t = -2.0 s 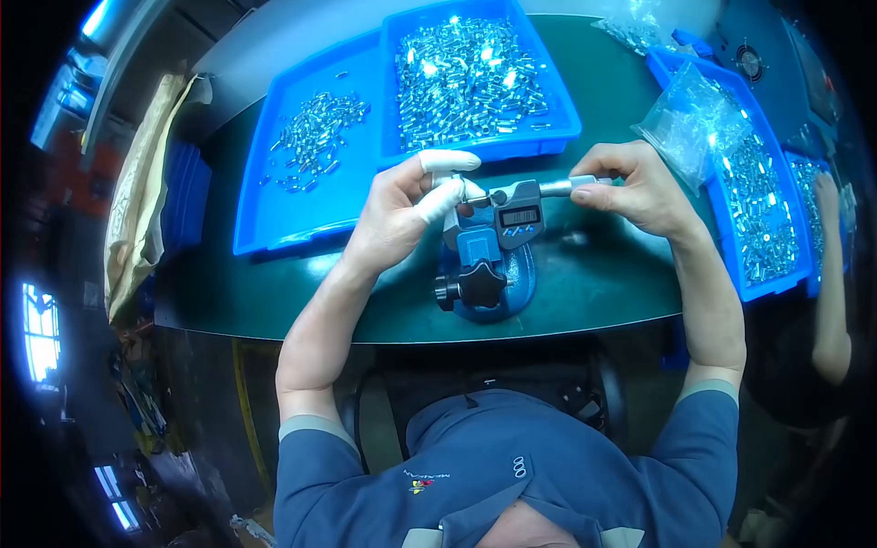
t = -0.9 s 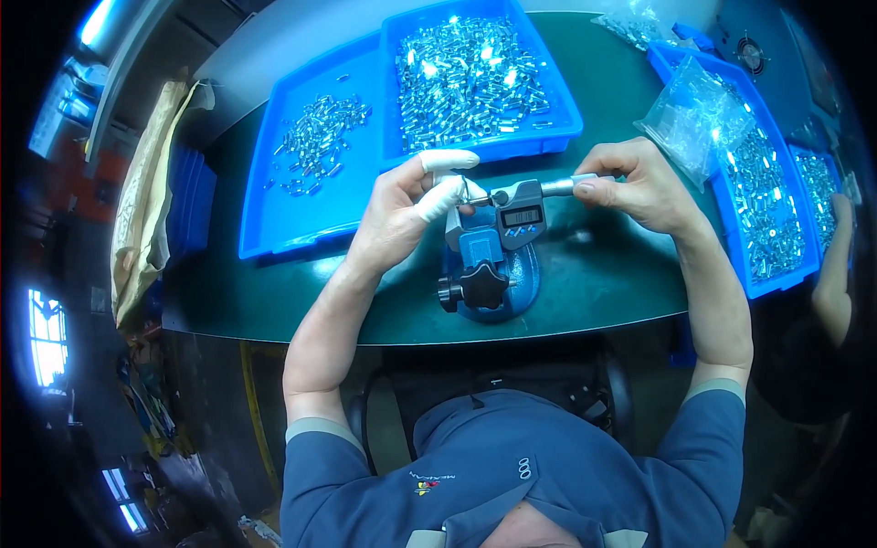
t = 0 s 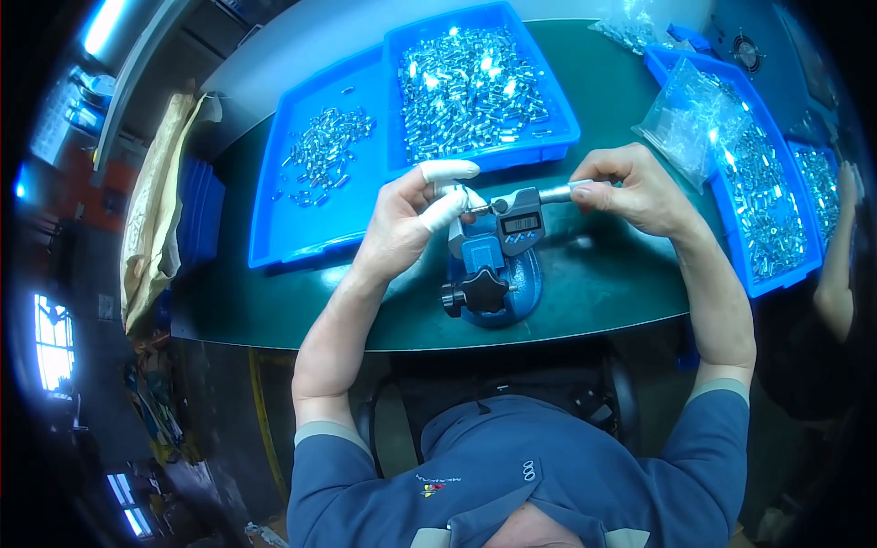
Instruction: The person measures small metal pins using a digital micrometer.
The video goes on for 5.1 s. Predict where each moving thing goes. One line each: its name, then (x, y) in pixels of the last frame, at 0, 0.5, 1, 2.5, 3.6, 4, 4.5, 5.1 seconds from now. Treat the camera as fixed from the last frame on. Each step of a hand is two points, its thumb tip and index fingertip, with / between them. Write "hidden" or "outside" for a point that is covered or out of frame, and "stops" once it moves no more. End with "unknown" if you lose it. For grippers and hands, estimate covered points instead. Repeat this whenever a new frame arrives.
left hand: (468, 197)/(473, 170) (361, 141)/(348, 119) (454, 127)/(454, 114) (460, 204)/(472, 165) (462, 201)/(478, 179) (464, 197)/(479, 176) (462, 201)/(475, 183) (464, 203)/(475, 185)

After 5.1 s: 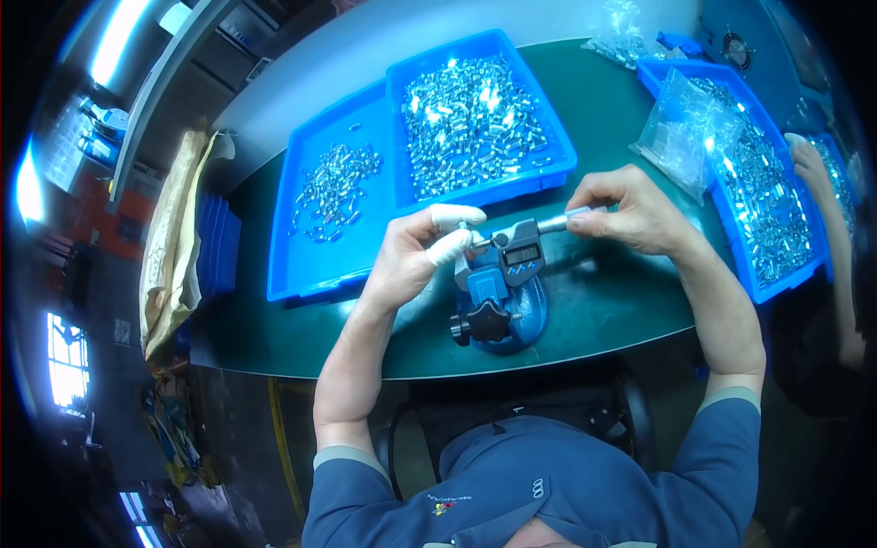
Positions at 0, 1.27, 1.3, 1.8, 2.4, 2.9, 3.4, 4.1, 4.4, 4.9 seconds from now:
left hand: (469, 236)/(479, 218) (470, 230)/(483, 212) (470, 231)/(482, 212) (470, 235)/(480, 212) (469, 235)/(480, 211) (468, 228)/(480, 208) (465, 227)/(478, 209) (465, 231)/(477, 217) (385, 189)/(380, 171) (441, 174)/(442, 159)

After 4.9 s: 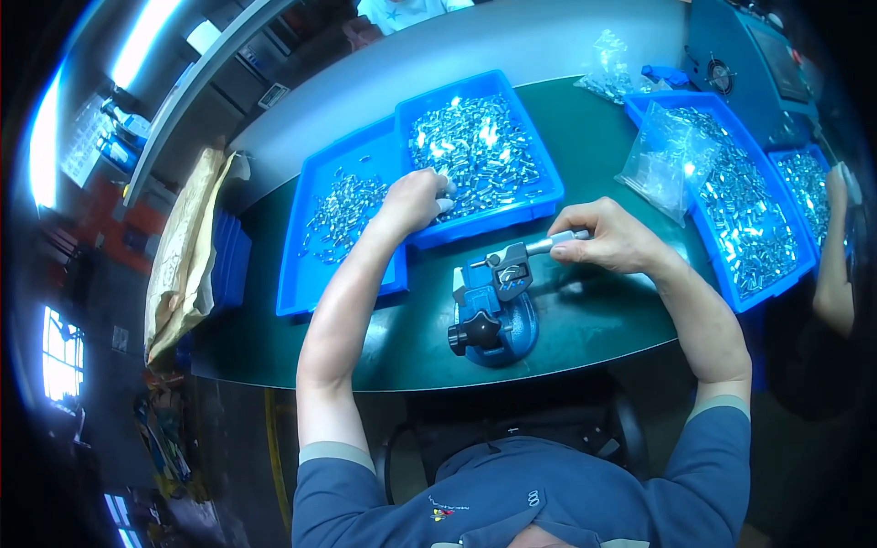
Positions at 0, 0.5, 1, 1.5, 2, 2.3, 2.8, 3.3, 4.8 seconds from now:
left hand: (445, 204)/(446, 190) (447, 218)/(447, 208) (450, 248)/(449, 228) (459, 254)/(466, 233) (464, 257)/(473, 236) (464, 258)/(472, 237) (464, 257)/(474, 239) stops

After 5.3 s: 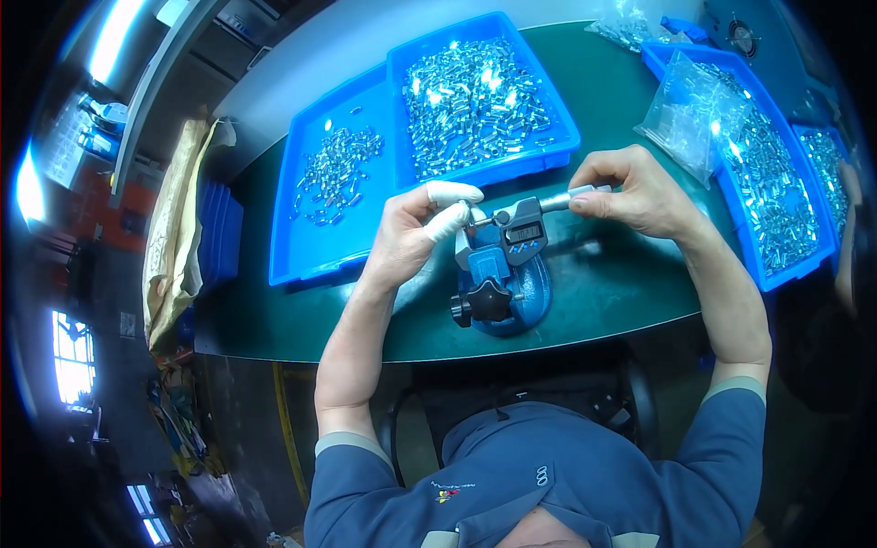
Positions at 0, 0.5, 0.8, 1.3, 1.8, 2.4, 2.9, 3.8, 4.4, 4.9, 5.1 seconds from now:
left hand: (466, 211)/(475, 196) (467, 209)/(477, 195) (466, 210)/(477, 194) (466, 208)/(477, 193) (467, 202)/(480, 192) (468, 212)/(484, 214) (463, 207)/(475, 208) (464, 220)/(470, 196) (466, 225)/(473, 200) (466, 204)/(481, 191) (466, 202)/(482, 190)

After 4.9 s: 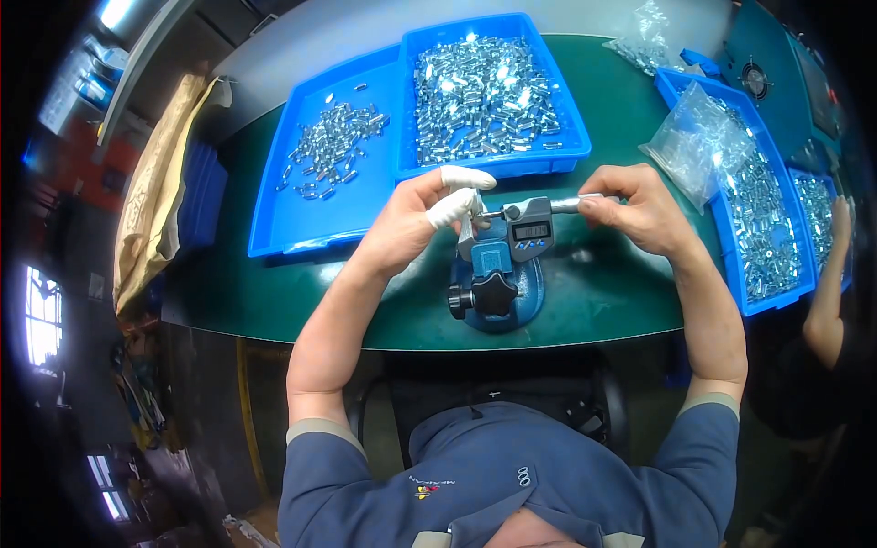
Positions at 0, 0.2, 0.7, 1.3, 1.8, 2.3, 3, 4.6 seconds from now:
left hand: (475, 194)/(489, 184) (476, 192)/(489, 183) (477, 197)/(489, 186) (479, 201)/(490, 186) (476, 200)/(484, 185) (392, 148)/(390, 128) (465, 120)/(466, 104) (465, 197)/(471, 186)
right hand: (584, 205)/(587, 210) (585, 206)/(587, 211) (583, 203)/(585, 210) (580, 204)/(580, 212) (577, 199)/(576, 212) (575, 206)/(574, 211) (570, 215)/(568, 207) (574, 215)/(575, 203)

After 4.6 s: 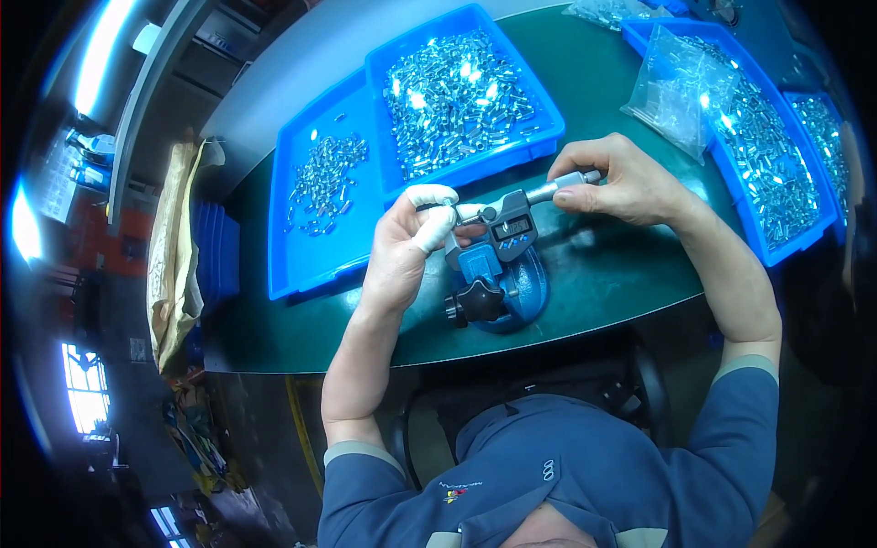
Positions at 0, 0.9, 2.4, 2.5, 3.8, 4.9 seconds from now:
right hand: (557, 200)/(559, 187) (559, 181)/(571, 201) (562, 187)/(568, 191) stops

